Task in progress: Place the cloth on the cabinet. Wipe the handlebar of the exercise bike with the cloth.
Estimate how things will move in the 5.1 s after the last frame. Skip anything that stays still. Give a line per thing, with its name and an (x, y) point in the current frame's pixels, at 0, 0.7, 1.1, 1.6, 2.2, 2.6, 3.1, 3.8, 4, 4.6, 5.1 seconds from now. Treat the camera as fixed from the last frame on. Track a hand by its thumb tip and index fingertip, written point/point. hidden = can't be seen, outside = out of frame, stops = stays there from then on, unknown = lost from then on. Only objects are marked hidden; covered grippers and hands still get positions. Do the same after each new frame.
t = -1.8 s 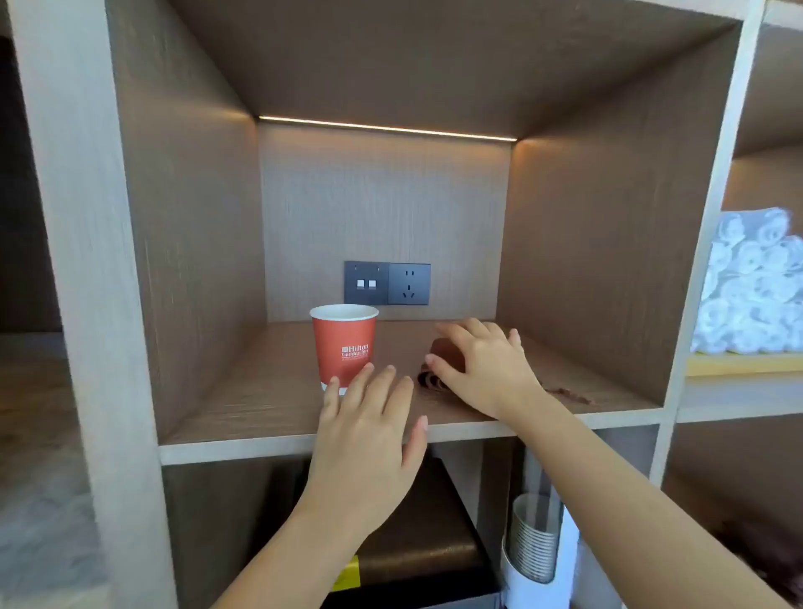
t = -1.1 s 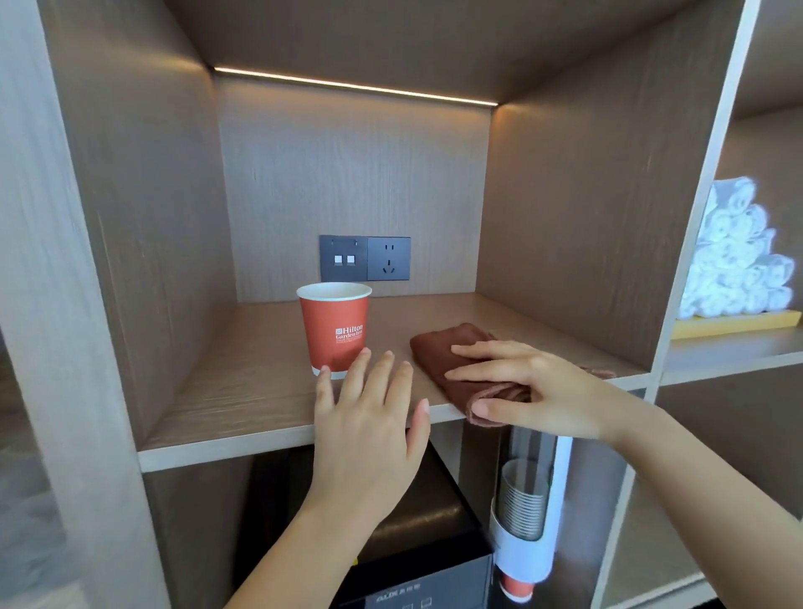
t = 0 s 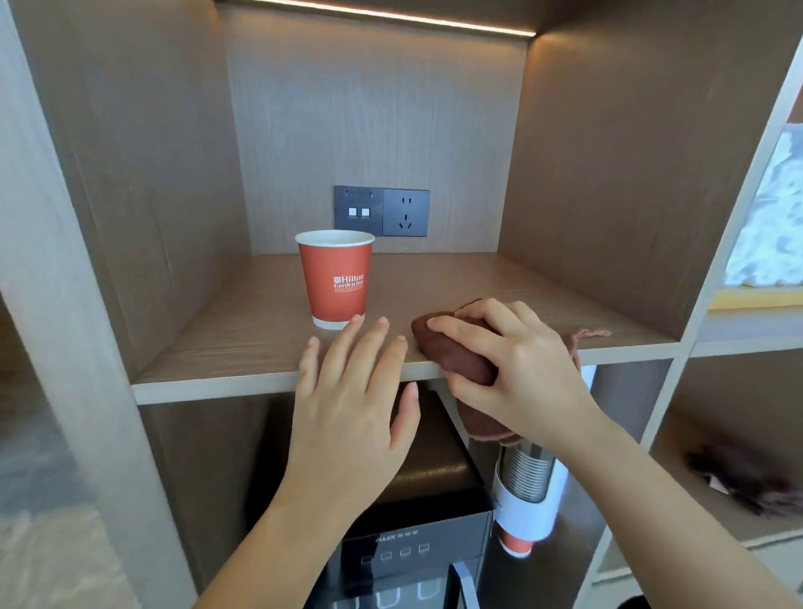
brown cloth: (472, 368) (212, 575) hidden hidden hidden hidden hidden hidden hidden hidden hidden
left hand: (408, 380)/(394, 344) outside/(21, 586) unknown
right hand: (447, 360)/(429, 322) (166, 574)/(162, 473) unknown

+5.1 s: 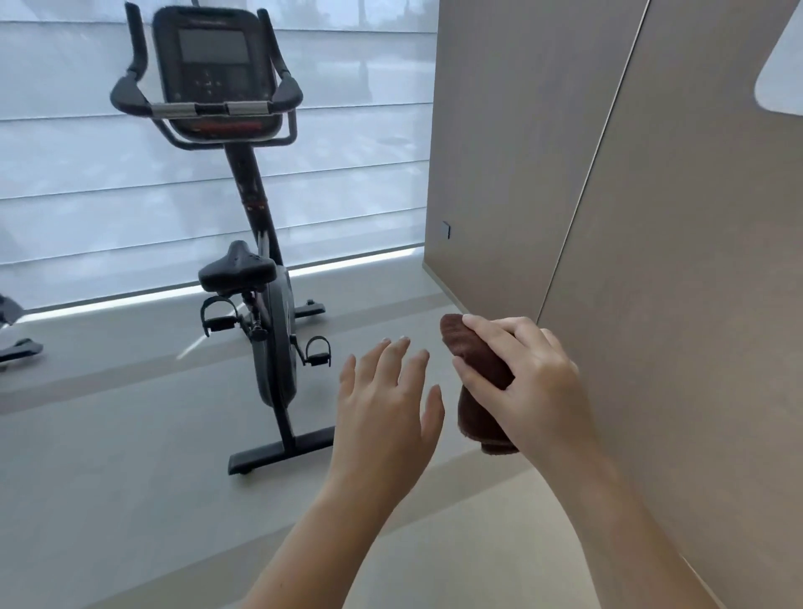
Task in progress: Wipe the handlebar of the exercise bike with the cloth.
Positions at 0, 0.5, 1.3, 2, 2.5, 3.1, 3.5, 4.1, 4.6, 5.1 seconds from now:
brown cloth: (481, 379) (418, 246) (387, 157) (340, 108) (298, 76) (296, 89) (293, 90) (292, 97) (288, 96) (283, 98)
left hand: (432, 387)/(420, 360) (388, 250)/(382, 246) (368, 160)/(364, 161) (317, 101)/(310, 97) (275, 96)/(265, 94) (283, 99)/(268, 103) stops
right hand: (460, 355)/(465, 319) (404, 232)/(409, 223) (380, 148)/(381, 145) (334, 101)/(331, 96) (290, 69)/(286, 60) (291, 88)/(285, 84) (284, 86)/(278, 81) (285, 92)/(278, 90) (281, 92)/(275, 90) (274, 92)/(269, 91)

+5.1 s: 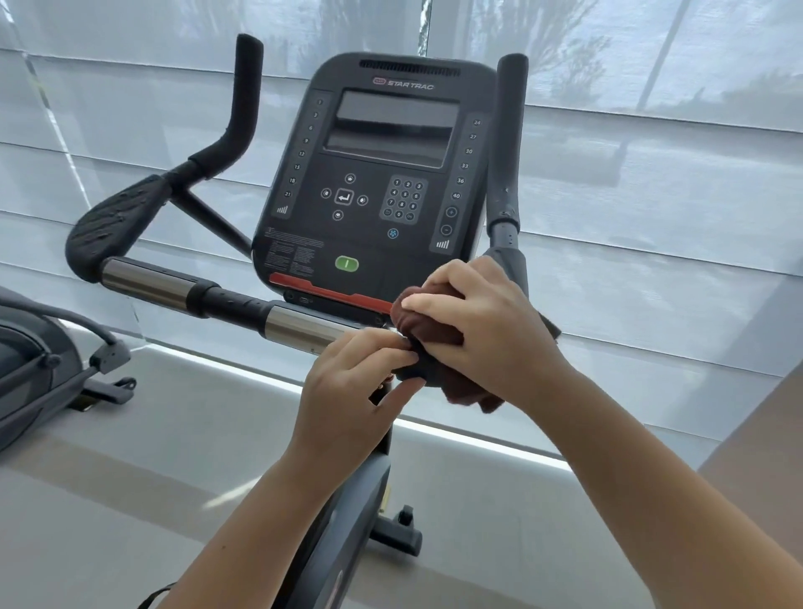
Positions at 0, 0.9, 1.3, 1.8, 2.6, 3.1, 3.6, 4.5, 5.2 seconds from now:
brown cloth: (449, 349) (502, 373) (485, 410) (530, 356) (562, 236) (514, 198) (526, 132) (539, 170) (526, 136)
left hand: (420, 368)/(409, 352) (407, 363)/(404, 346) (417, 366)/(409, 350) (483, 355)/(463, 331) (544, 281)/(519, 262) (528, 288)/(514, 270) (518, 260)/(506, 250) (501, 182)/(484, 125) (492, 137)/(505, 113)
right hand: (424, 327)/(412, 308) (466, 339)/(458, 306) (451, 383)/(442, 351) (515, 333)/(504, 296) (550, 215)/(546, 181) (498, 181)/(491, 165) (519, 109)/(521, 78) (536, 144)/(537, 112) (522, 112)/(526, 76)

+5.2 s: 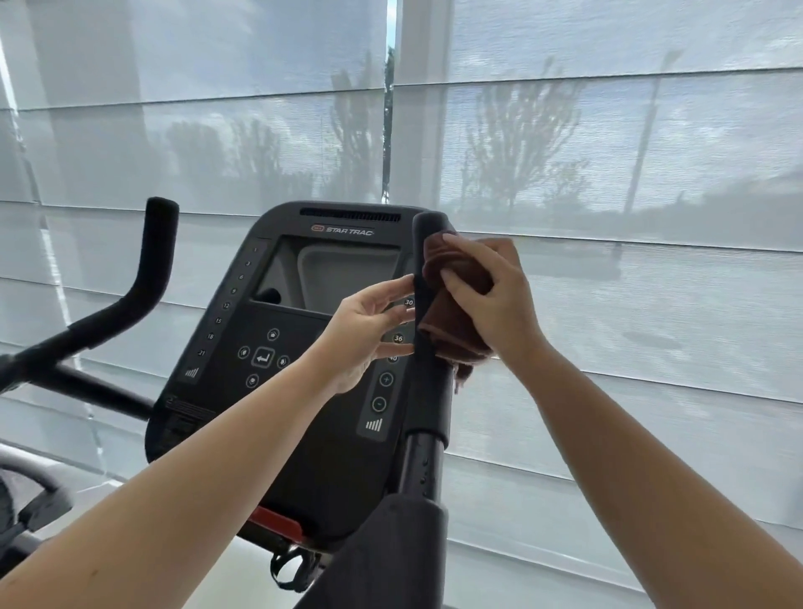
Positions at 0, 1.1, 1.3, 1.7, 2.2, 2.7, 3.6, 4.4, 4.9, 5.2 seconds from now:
brown cloth: (454, 301) (455, 417) (464, 543) (468, 565) (469, 538) (469, 523) (457, 413) (456, 517) (446, 465) (465, 451)
left hand: (411, 304)/(424, 277) (412, 502)/(419, 434) (410, 569)/(431, 485) (403, 579)/(403, 510) (463, 601)/(409, 478) (465, 598)/(408, 501) outside/(400, 487) outside/(363, 546) outside/(368, 552) outside/(377, 497)
right hand: (446, 274)/(444, 235) (411, 379)/(394, 360) (417, 488)/(390, 459) (435, 512)/(411, 471) (438, 508)/(412, 451) (446, 496)/(424, 442) (414, 386)/(400, 364) (363, 481)/(368, 465) (407, 436)/(396, 399) (435, 400)/(415, 365)

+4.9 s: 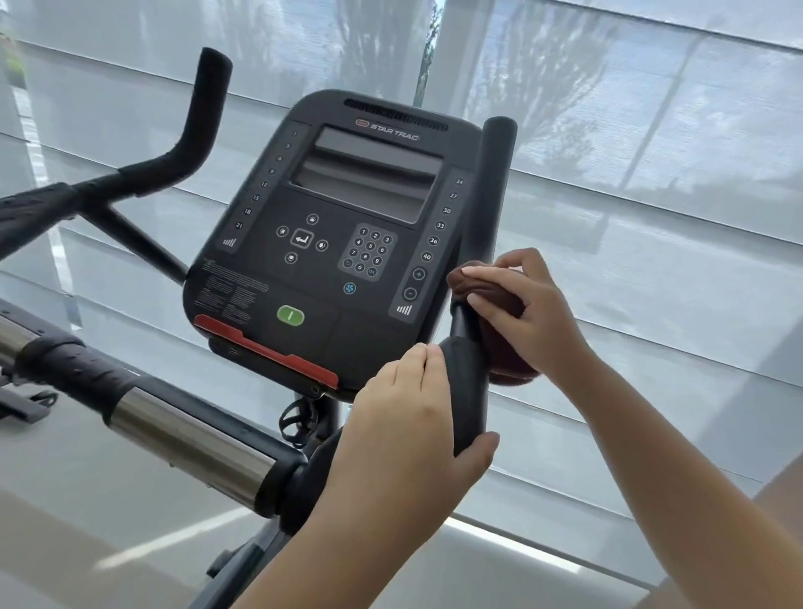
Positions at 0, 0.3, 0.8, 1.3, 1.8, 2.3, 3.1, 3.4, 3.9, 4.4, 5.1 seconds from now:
brown cloth: (494, 324) (511, 316) (511, 327) (511, 315) (499, 272) (501, 265) (522, 344) (523, 415) (470, 472) (488, 456) (489, 507)
left hand: (490, 427)/(428, 375) (510, 431)/(446, 334) (518, 430)/(457, 330) (510, 386)/(469, 325) (510, 387)/(472, 326) (527, 387)/(479, 326) (480, 447)/(438, 407) (430, 491)/(410, 430) (375, 511)/(380, 455) (368, 515)/(371, 465) (375, 512)/(373, 464)
right hand: (466, 299)/(460, 270) (494, 274)/(483, 244) (505, 283)/(501, 247) (507, 278)/(504, 248) (494, 236)/(496, 208) (500, 225)/(505, 195) (490, 287)/(483, 265) (474, 355)/(454, 331) (422, 398)/(406, 356) (484, 407)/(489, 369) (487, 461)/(505, 409)

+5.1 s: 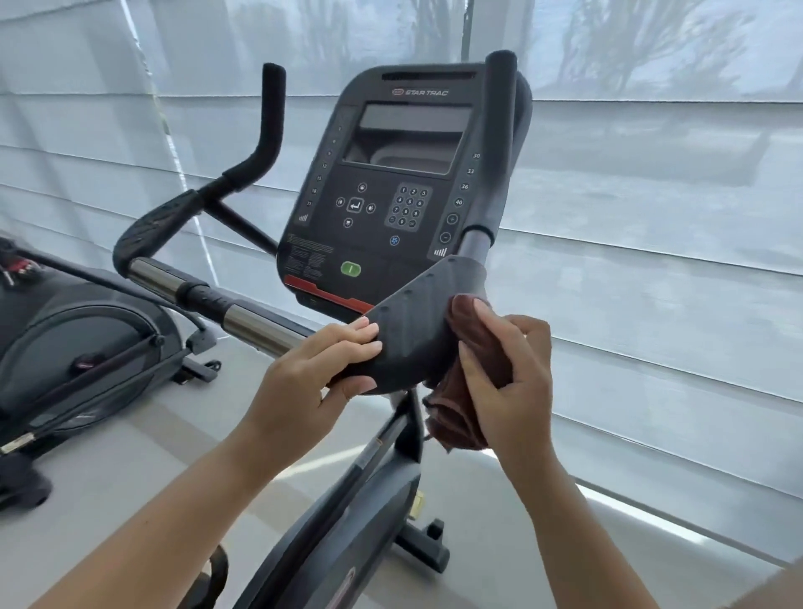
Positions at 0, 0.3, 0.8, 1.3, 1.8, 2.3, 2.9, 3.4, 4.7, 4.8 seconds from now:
brown cloth: (464, 373) (477, 316) (473, 341) (392, 440) (272, 386) (259, 359) (268, 355) (261, 354) (209, 327) (211, 326)
left hand: (373, 369)/(377, 344) (372, 370)/(377, 344) (371, 374)/(379, 344) (325, 383)/(349, 358) (248, 357)/(249, 323) (237, 338)/(246, 308) (236, 336)/(247, 308) (234, 341)/(244, 309) (179, 315)/(185, 288) (181, 318)/(184, 288)
right hand: (464, 341)/(475, 299) (474, 295)/(469, 249) (470, 291)/(474, 256) (415, 382)/(437, 340) (268, 318)/(296, 271) (227, 353)/(267, 295) (236, 353)/(259, 300) (222, 336)/(254, 291) (169, 314)/(219, 269) (185, 314)/(220, 272)

